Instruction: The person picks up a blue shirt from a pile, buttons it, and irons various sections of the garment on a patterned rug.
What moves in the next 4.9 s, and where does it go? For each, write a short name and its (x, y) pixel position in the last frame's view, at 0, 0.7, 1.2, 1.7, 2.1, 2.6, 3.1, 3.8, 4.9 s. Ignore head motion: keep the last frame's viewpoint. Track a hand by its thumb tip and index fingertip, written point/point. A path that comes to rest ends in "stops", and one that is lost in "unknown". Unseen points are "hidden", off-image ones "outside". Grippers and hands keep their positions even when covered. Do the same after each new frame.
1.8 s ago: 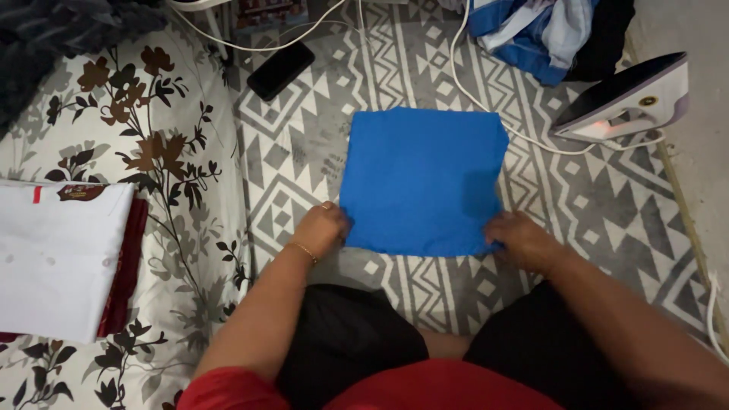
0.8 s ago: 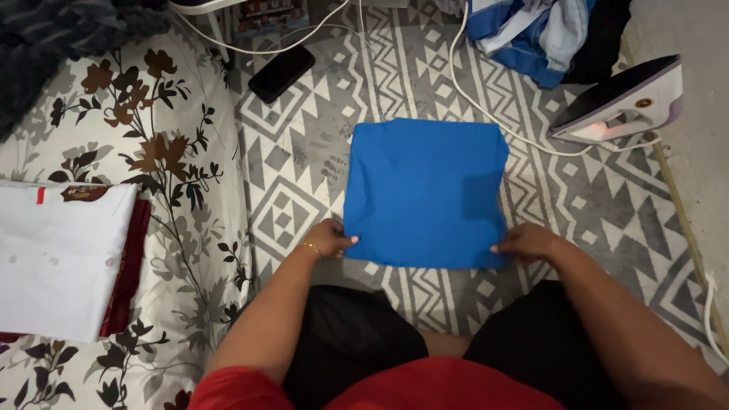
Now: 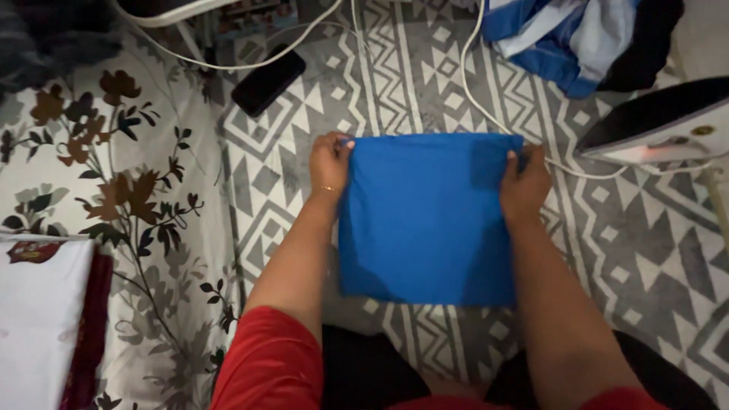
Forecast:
blue shirt: (429, 219) (425, 217) (432, 226) (422, 235) (410, 233) (390, 245) (389, 246) (392, 246) (376, 255)
white and purple iron: (663, 128) (663, 128) (663, 128) (643, 138) (559, 181) (440, 263) (470, 274) (488, 279) (377, 214)
left hand: (354, 148)/(350, 143) (401, 193)/(378, 161) (377, 221)/(362, 183) (340, 281)/(331, 286) (339, 284)/(328, 289) (325, 298)/(322, 300) (327, 298)/(323, 297) (329, 298)/(325, 297) (270, 251)/(266, 246)
right hand: (511, 153)/(523, 153) (418, 187)/(433, 157) (539, 194)/(551, 175) (651, 158)/(672, 145) (560, 198)/(577, 175) (408, 291)/(416, 268) (438, 306)/(447, 280) (452, 311)/(467, 292) (320, 241)/(341, 220)

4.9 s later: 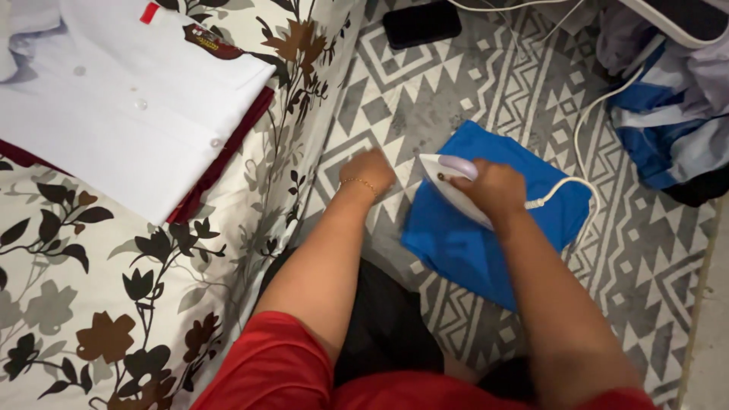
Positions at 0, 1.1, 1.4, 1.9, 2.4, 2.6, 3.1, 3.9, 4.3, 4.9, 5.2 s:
blue shirt: (492, 219) (496, 214) (499, 212) (497, 213) (498, 215) (498, 214) (505, 217) (511, 215) (516, 214) (518, 219) (519, 222)
white and purple iron: (461, 188) (483, 193) (558, 233) (486, 151) (488, 152) (492, 151) (497, 155) (558, 227) (545, 265) (557, 305) (541, 299)
left hand: (385, 169)/(379, 163) (407, 224)/(401, 225) (405, 223)/(401, 225) (403, 224)/(404, 225) (406, 223)/(403, 225) (407, 223)/(401, 225) (410, 226)/(402, 226) (415, 227)/(403, 227) stops
right hand: (445, 183)/(469, 174) (470, 185)/(496, 182) (544, 222)/(571, 223) (473, 142)/(496, 135) (475, 144)/(496, 137) (478, 144)/(499, 137) (486, 149)/(507, 143) (556, 224)/(567, 222) (535, 271)/(549, 259) (552, 320)/(564, 307) (530, 314)/(545, 308)

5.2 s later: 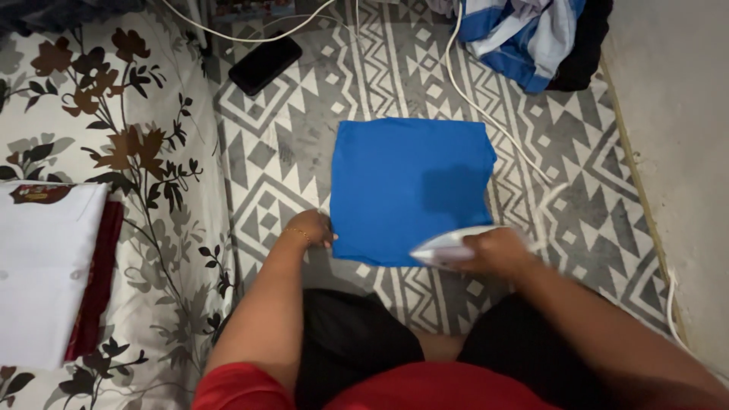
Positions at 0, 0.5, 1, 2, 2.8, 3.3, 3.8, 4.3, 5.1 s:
blue shirt: (412, 191) (413, 193) (430, 190) (424, 191) (414, 190) (412, 189) (411, 193) (415, 196) (408, 196)
white and purple iron: (461, 249) (469, 236) (596, 155) (588, 160) (588, 160) (588, 160) (588, 160) (588, 160) (542, 172)
left hand: (336, 240)/(326, 244) (335, 240)/(324, 241) (327, 254)/(338, 239) (333, 242)/(340, 234) (333, 211)/(329, 207) (339, 216)/(329, 207) (336, 226)/(326, 215) (341, 220)/(325, 208) (332, 234)/(320, 223)
right hand: (457, 268)/(471, 254) (461, 240)/(480, 217) (593, 167)/(608, 162) (483, 269)/(466, 245) (485, 223)/(482, 216) (476, 218)/(479, 200) (472, 224)/(476, 202) (500, 220)/(514, 196) (559, 176)/(564, 166)

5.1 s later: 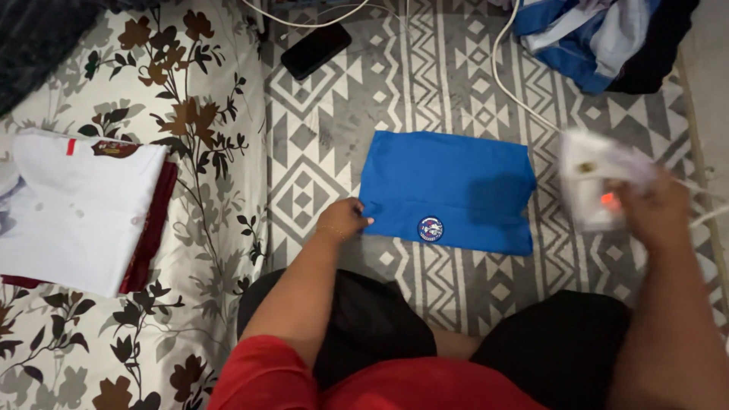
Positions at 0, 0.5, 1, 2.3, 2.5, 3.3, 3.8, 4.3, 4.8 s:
blue shirt: (448, 191) (435, 193) (429, 196) (453, 185) (457, 179) (456, 202) (445, 201) (432, 204) (427, 201)
white and purple iron: (601, 180) (464, 237) (397, 229) (622, 173) (622, 173) (622, 173) (607, 174) (424, 184) (474, 186)
left hand: (371, 223)/(361, 211) (364, 225)/(356, 211) (346, 215)/(334, 206) (387, 144)/(391, 123) (386, 135)/(395, 124) (380, 183)/(387, 179) (378, 162)/(363, 160) (370, 165)/(361, 158) (367, 165)/(359, 160)
right hand: (621, 185)/(629, 176) (463, 244)/(478, 232) (389, 241)/(405, 226) (562, 144)/(567, 121) (511, 141)/(509, 121) (528, 210)/(517, 198) (612, 165)/(645, 169) (422, 187)/(441, 173) (471, 188)/(489, 171)

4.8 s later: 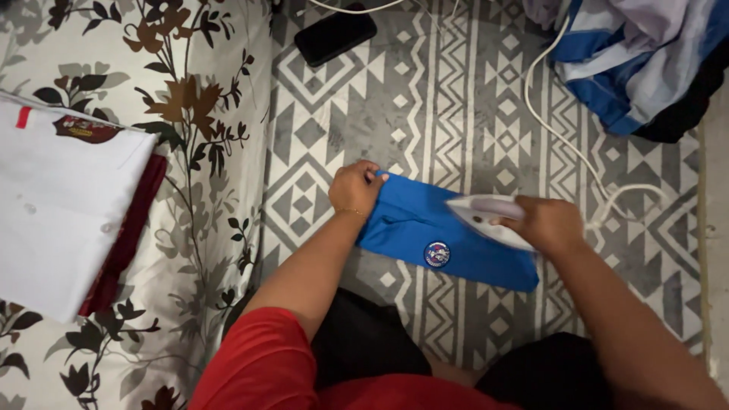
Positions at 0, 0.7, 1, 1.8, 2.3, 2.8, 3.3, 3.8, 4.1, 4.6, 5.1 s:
blue shirt: (449, 232) (460, 234) (479, 238) (482, 238) (456, 232) (491, 240) (460, 241) (456, 240) (457, 240) (468, 239) (462, 209)
white and purple iron: (497, 220) (495, 217) (571, 227) (665, 215) stops
left hand: (383, 177)/(375, 170) (385, 178)/(378, 169) (466, 231)/(461, 187) (475, 243)/(473, 204) (477, 249)/(477, 211) (497, 259)/(498, 218) (424, 205)/(444, 212) (439, 229)/(426, 204) (430, 224)/(421, 194) (454, 207)/(453, 219) (440, 190)/(439, 184)
right hand: (494, 223)/(514, 206) (493, 219)/(513, 207) (585, 228)/(604, 218) (660, 229)/(683, 219) (522, 242)/(531, 248) (553, 242)/(568, 242) (450, 235)/(464, 225) (466, 237)/(477, 214) (459, 232)/(478, 208) (492, 235)/(491, 228) (454, 258)/(446, 242)

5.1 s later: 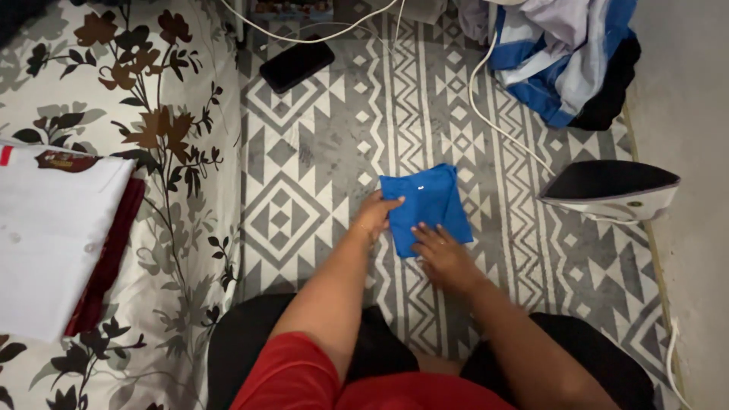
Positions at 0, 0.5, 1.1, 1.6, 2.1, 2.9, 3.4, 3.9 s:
white and purple iron: (612, 191) (612, 191) (612, 191) (612, 191) (607, 188) (454, 213) (458, 213) (464, 224)
left hand: (405, 195)/(405, 191) (404, 181)/(380, 165) (393, 174)/(385, 169) (399, 190)/(375, 176) (397, 248)/(388, 251) (399, 248)/(391, 251) (400, 248)/(393, 249) (402, 250)/(389, 260)
right hand: (426, 257)/(416, 242) (463, 215)/(470, 215) (454, 189)/(457, 175) (471, 193)/(475, 183) (614, 206)/(636, 189) (455, 198)/(475, 201) (458, 203)/(479, 206) (464, 213)/(484, 216)

